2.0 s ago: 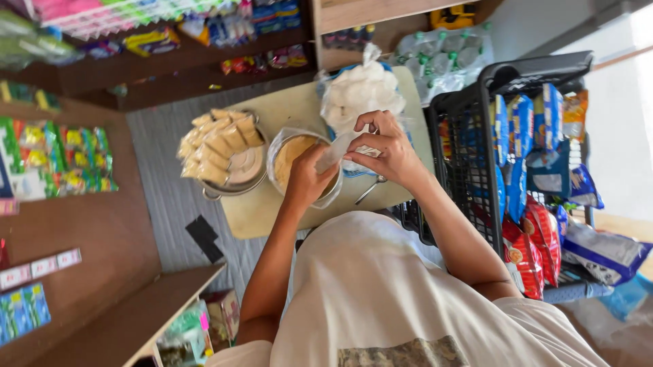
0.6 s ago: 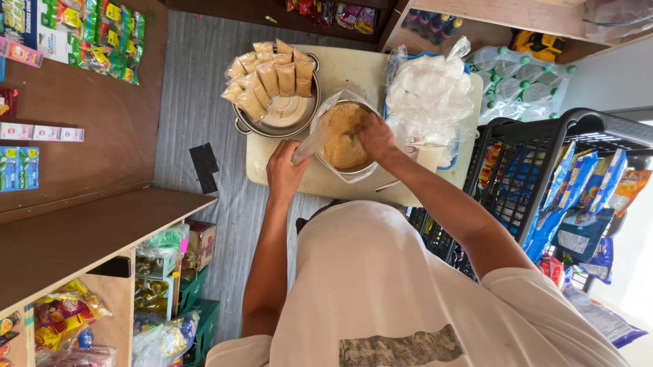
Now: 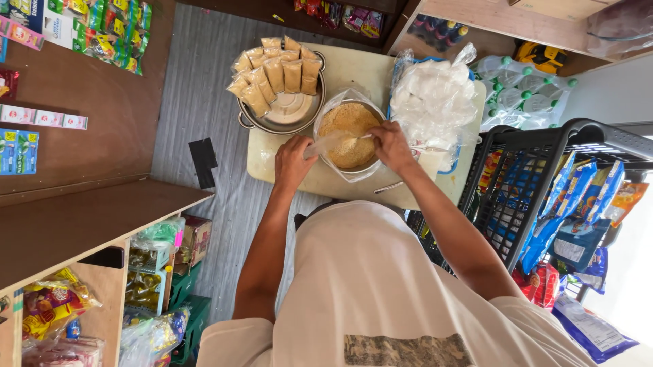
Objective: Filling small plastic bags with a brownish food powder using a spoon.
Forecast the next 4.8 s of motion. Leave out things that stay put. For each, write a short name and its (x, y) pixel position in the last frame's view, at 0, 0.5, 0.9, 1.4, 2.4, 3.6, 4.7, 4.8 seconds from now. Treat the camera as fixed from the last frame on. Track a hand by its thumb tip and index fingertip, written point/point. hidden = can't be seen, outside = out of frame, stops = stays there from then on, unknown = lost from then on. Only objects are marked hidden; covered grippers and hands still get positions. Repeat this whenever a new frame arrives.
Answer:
metal scooping spoon: (358, 139) (367, 130) (347, 137) (380, 115) (377, 122) (360, 138) (360, 125) (353, 138)
left hand: (315, 156)/(310, 145) (325, 151)/(322, 138) (337, 150)/(330, 133) (331, 148)/(323, 134) (328, 148)/(322, 134) (325, 152)/(317, 135) stops
right hand: (376, 139)/(367, 134) (389, 129)/(379, 123) (353, 140)/(350, 134) (395, 115)/(393, 112) (405, 112)/(399, 114) (376, 128)/(371, 130) (370, 120)/(369, 119) (358, 130)/(358, 130)

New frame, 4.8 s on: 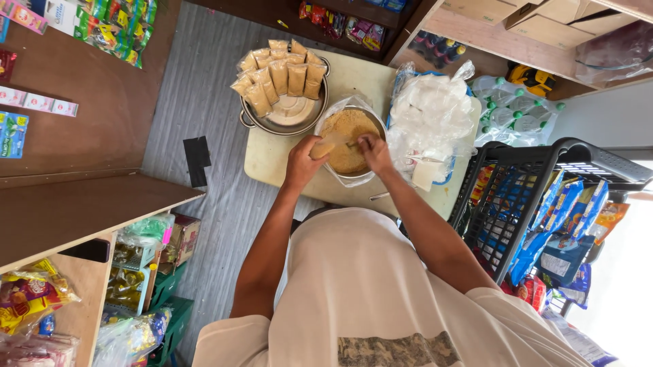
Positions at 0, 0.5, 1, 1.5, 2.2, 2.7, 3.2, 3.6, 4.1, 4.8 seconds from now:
small clear plastic bag for brown powder: (323, 148) (328, 146) (335, 146) (337, 147) (332, 144) (332, 146) (335, 145) (336, 146) (330, 143) (337, 146)
metal scooping spoon: (355, 144) (376, 133) (383, 131) (387, 132) (380, 120) (356, 149) (387, 127) (355, 142) (366, 128) (387, 132)
left hand: (327, 155)/(320, 139) (330, 155)/(325, 139) (338, 154)/(333, 138) (341, 154)/(337, 139) (337, 151)/(330, 136) (335, 151)/(327, 137) (339, 152)/(333, 138) (341, 152)/(336, 136) (334, 148)/(326, 135) (339, 153)/(334, 138)
right hand: (361, 136)/(361, 136) (399, 128)/(393, 128) (411, 119)/(403, 122) (416, 120)/(408, 122) (402, 118)/(397, 117) (357, 141)/(355, 144) (418, 116)/(411, 118) (364, 145)/(361, 139) (377, 124)/(376, 123) (416, 124)/(409, 124)

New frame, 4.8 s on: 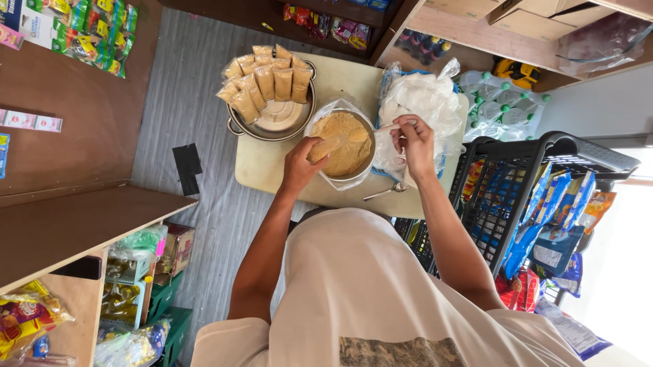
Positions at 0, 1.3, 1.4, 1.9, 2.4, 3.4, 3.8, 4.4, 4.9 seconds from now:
small clear plastic bag for brown powder: (324, 148) (325, 147) (326, 147) (332, 148) (323, 146) (328, 149) (329, 148) (336, 140) (348, 140)
metal scooping spoon: (373, 131) (350, 151) (355, 148) (361, 135) (376, 114) (382, 127) (347, 142) (373, 137) hidden
left hand: (327, 155)/(321, 141) (328, 153)/(321, 139) (329, 154)/(321, 140) (333, 156)/(327, 140) (327, 151)/(320, 136) (330, 156)/(325, 141) (337, 152)/(330, 135) (339, 148)/(332, 135) (353, 150)/(343, 133)
right hand: (402, 123)/(395, 123) (363, 141)/(359, 143) (375, 138)/(370, 139) (387, 125)/(379, 126) (404, 106)/(398, 108) (416, 115)/(407, 118) (363, 141)/(360, 137) (388, 129)/(386, 128) (369, 148)/(379, 128)

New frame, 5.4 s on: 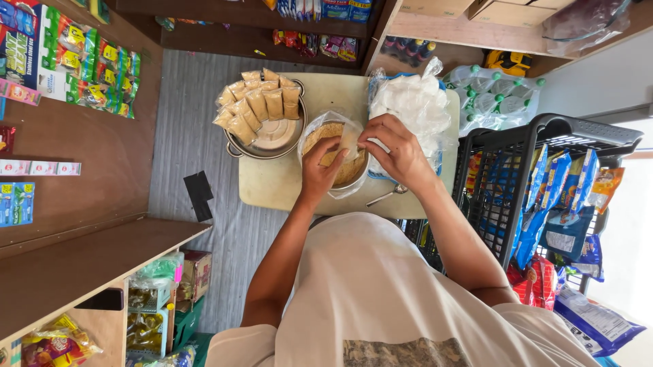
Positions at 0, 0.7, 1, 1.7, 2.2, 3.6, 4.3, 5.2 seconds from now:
small clear plastic bag for brown powder: (345, 146) (348, 136) (344, 135) (354, 148) (359, 146) (353, 147) (352, 149) (365, 155)
left hand: (347, 152)/(343, 139) (344, 138)/(343, 129) (338, 139)/(329, 115) (348, 157)/(351, 151) (349, 154)/(353, 146) (352, 150)/(328, 122) (353, 160)/(332, 121) (348, 161)/(354, 147)
right hand: (362, 145)/(364, 138) (352, 158)/(353, 133) (347, 157)/(343, 148) (354, 150)/(352, 152) (362, 146)/(364, 144) (365, 170)/(367, 138) (370, 163)/(370, 142) (375, 156)/(376, 143)

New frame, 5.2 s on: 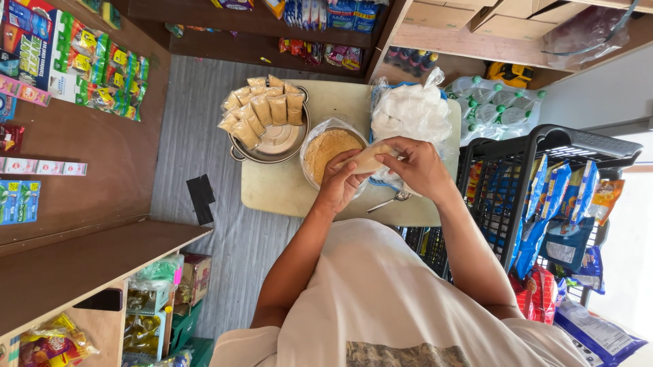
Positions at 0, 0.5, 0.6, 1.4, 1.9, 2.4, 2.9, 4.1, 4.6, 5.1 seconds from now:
small clear plastic bag for brown powder: (369, 159) (366, 158) (366, 158) (353, 153) (349, 168) (321, 151) (254, 102) (278, 104) stops
left hand: (352, 164)/(359, 151) (362, 170)/(362, 148) (362, 170)/(362, 148) (346, 151)/(343, 131) (337, 178)/(341, 151) (313, 156)/(309, 148) (264, 114)/(260, 101) (352, 143)/(347, 147) (379, 159)/(379, 154) (372, 163)/(372, 155)
right hand: (379, 160)/(380, 147) (379, 164)/(377, 144) (379, 165)/(377, 142) (375, 174)/(386, 142) (365, 169)/(363, 156) (354, 150)/(353, 143) (359, 163)/(357, 155) (426, 169)/(433, 158) (421, 179)/(421, 173) (430, 162)/(431, 159)

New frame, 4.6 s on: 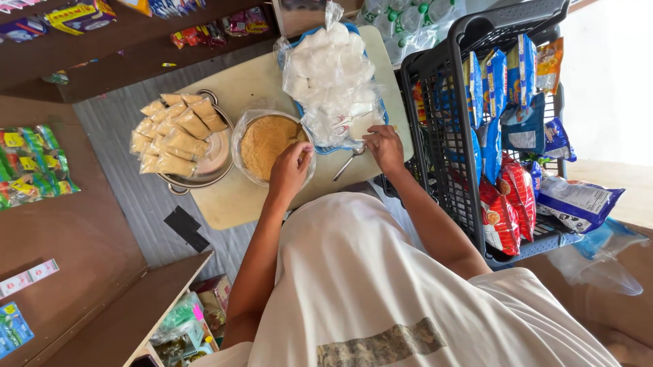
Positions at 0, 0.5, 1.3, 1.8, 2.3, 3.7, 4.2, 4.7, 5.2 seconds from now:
empty clear plastic bag: hidden (363, 131) (356, 120) (346, 121) (347, 119) (355, 120) (354, 119) (350, 118) (350, 112)
left hand: (312, 153)/(309, 147) (307, 159)/(304, 150) (349, 128)/(345, 122) (330, 123)/(326, 122) (330, 129)/(325, 130) (349, 120)/(347, 114) (338, 121)/(337, 117) (347, 118)/(341, 117) (319, 111)/(318, 103)
right hand: (367, 143)/(364, 138) (365, 126)/(365, 122) (367, 105)/(369, 117) (365, 118)/(368, 109) (367, 111)/(371, 107) (360, 128)/(361, 114) (370, 123)/(371, 120) (356, 125)/(355, 118) (385, 115)/(382, 108)

